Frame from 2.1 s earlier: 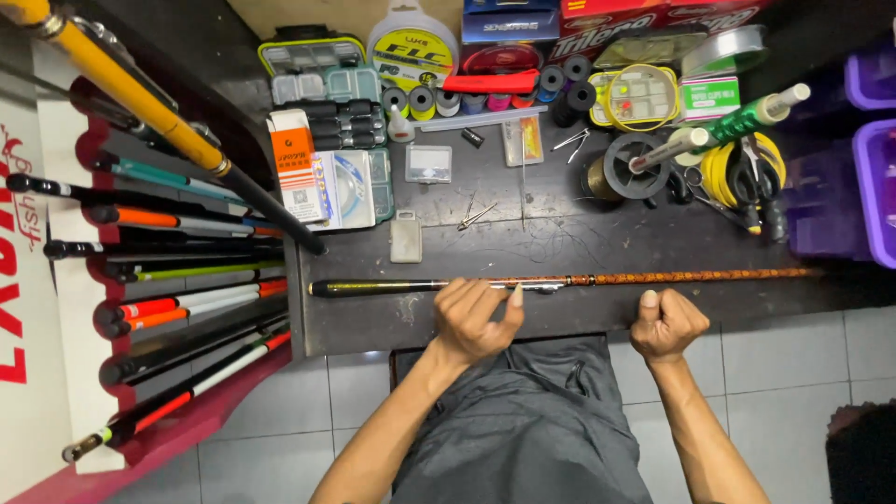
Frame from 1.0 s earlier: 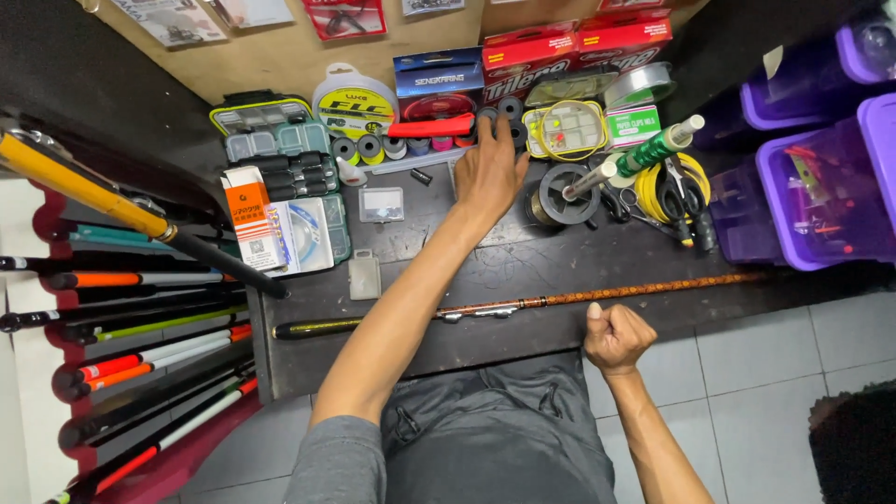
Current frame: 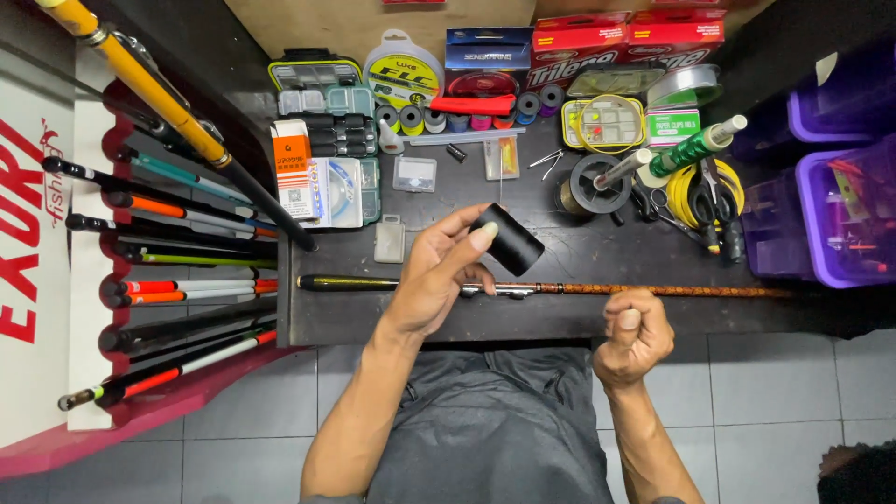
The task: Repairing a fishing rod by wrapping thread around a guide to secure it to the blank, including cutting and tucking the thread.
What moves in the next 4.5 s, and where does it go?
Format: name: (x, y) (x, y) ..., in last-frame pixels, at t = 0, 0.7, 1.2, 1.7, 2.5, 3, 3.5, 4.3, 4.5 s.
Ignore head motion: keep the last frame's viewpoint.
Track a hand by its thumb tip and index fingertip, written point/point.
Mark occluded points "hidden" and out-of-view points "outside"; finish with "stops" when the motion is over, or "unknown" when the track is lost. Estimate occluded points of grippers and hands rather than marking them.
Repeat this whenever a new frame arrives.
black thread spool: (508, 239) (502, 262) (459, 301) (422, 318) (377, 288) (407, 289) (398, 270) (490, 298) (466, 293)
left hand: (490, 236)/(502, 209) (479, 243)/(513, 234) (471, 289)/(484, 270) (449, 332)/(461, 296) (410, 297)/(420, 269) (438, 306)/(444, 283) (427, 288)/(442, 262) (522, 327)/(539, 291) (497, 316)/(511, 282)
right hand: (631, 310)/(610, 310) (535, 314)/(527, 320) (606, 313)/(590, 320) (682, 303)/(672, 303) (809, 415)/(807, 418) (827, 466)/(823, 473) (792, 471)/(793, 480) (569, 302)/(519, 261) (533, 304)/(510, 312)

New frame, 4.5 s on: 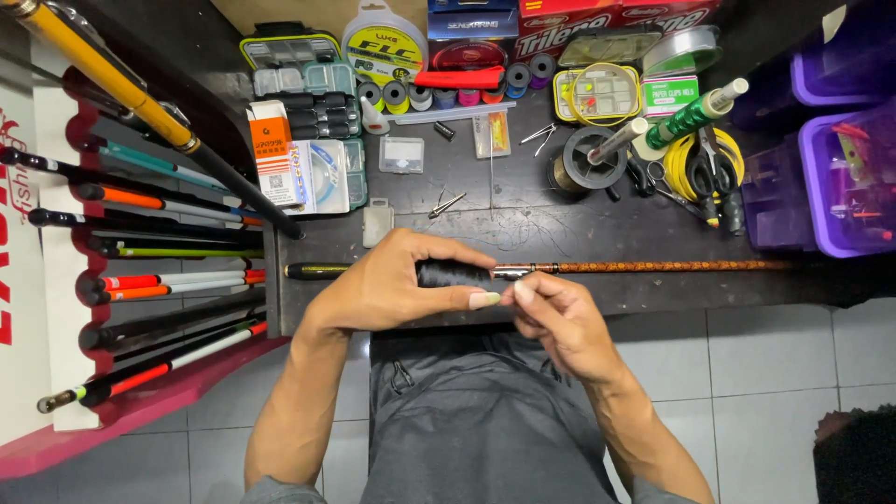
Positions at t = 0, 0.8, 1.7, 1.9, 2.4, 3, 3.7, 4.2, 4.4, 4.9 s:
black thread spool: (454, 276) (413, 254) (340, 217) (370, 227) (480, 249) (429, 261) (422, 232) (431, 269) (434, 272) (415, 261)
left hand: (486, 299)/(500, 262) (443, 273)/(457, 250) (375, 217)/(386, 188) (397, 227)/(408, 196) (509, 248)/(517, 217) (456, 263)/(458, 234) (430, 216)/(431, 199) (438, 276)/(446, 242) (451, 284)/(450, 246) (437, 268)/(424, 224)
right hand: (526, 285)/(502, 293) (772, 397)/(766, 407) (839, 453)/(854, 475) (781, 440)/(799, 461) (587, 285)/(563, 231) (612, 268)/(601, 270) (662, 333)/(663, 354) (723, 320)/(726, 337) (753, 309)/(755, 325) (698, 277)/(707, 269)

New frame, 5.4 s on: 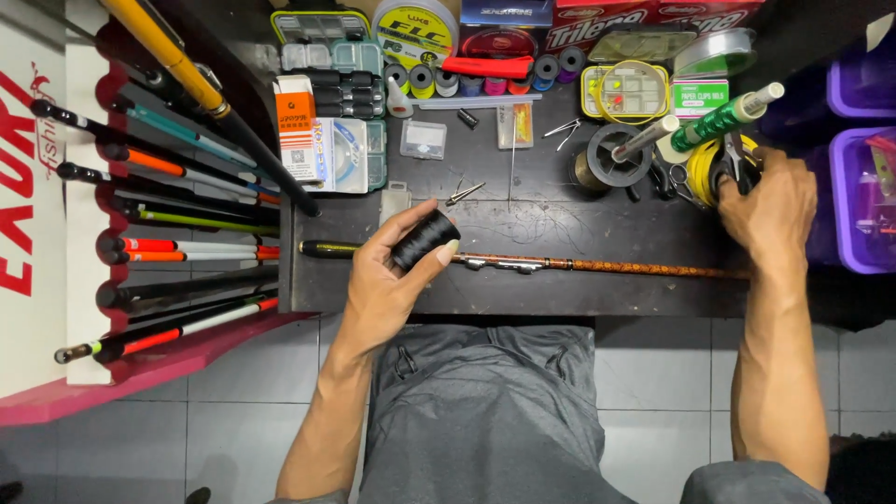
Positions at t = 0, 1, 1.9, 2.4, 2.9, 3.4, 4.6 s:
black thread spool: (424, 241) (438, 221) (433, 230) (417, 217) (511, 164) (569, 100) (555, 106)
black-handled scissors: (734, 162) (580, 302) (465, 311) (496, 326) (664, 269) (727, 199) (734, 182)
left hand: (451, 248)/(438, 203) (450, 226)/(446, 179) (442, 240)/(435, 194) (430, 224)/(418, 179) (527, 169)/(514, 138) (542, 123)/(577, 90) (427, 186)/(426, 165)
right hand: (729, 178)/(759, 152) (566, 336)/(563, 282) (480, 319)/(443, 310) (515, 344)/(468, 315) (631, 288)/(651, 256) (710, 220)/(735, 203) (494, 357)/(499, 334)

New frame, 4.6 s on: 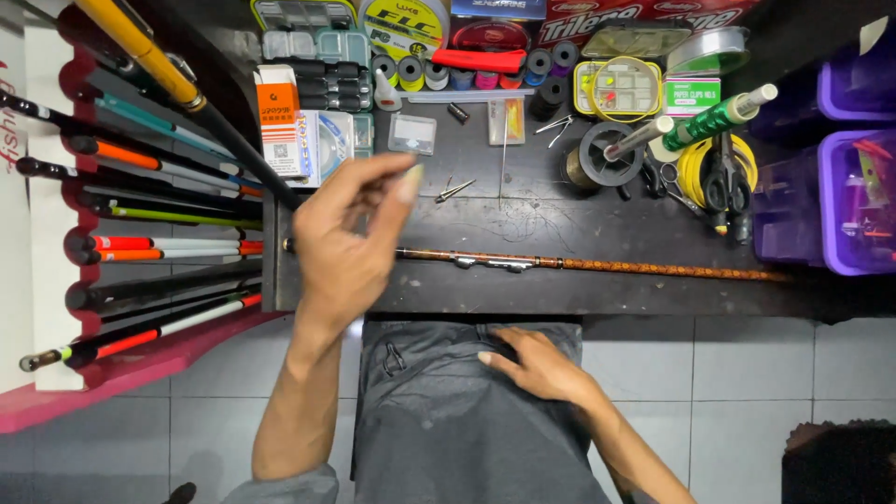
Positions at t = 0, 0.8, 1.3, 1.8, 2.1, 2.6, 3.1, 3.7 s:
cut length of black thread: hidden hidden hidden (559, 302) (571, 318) (537, 352) (470, 329) (508, 321)
left hand: (416, 183)/(414, 162) (394, 344)/(379, 325) (421, 326)/(432, 331) (408, 330)/(415, 329) (445, 341)/(449, 338) (518, 321)/(545, 322) (439, 255)/(460, 278) (497, 326)/(495, 350)
right hand: (484, 355)/(488, 331) (464, 313)/(459, 320) (548, 321)/(538, 341) (566, 323)/(558, 349) (620, 319)/(605, 350) (542, 364)/(531, 389) (494, 383)/(500, 402) (525, 322)/(489, 288)

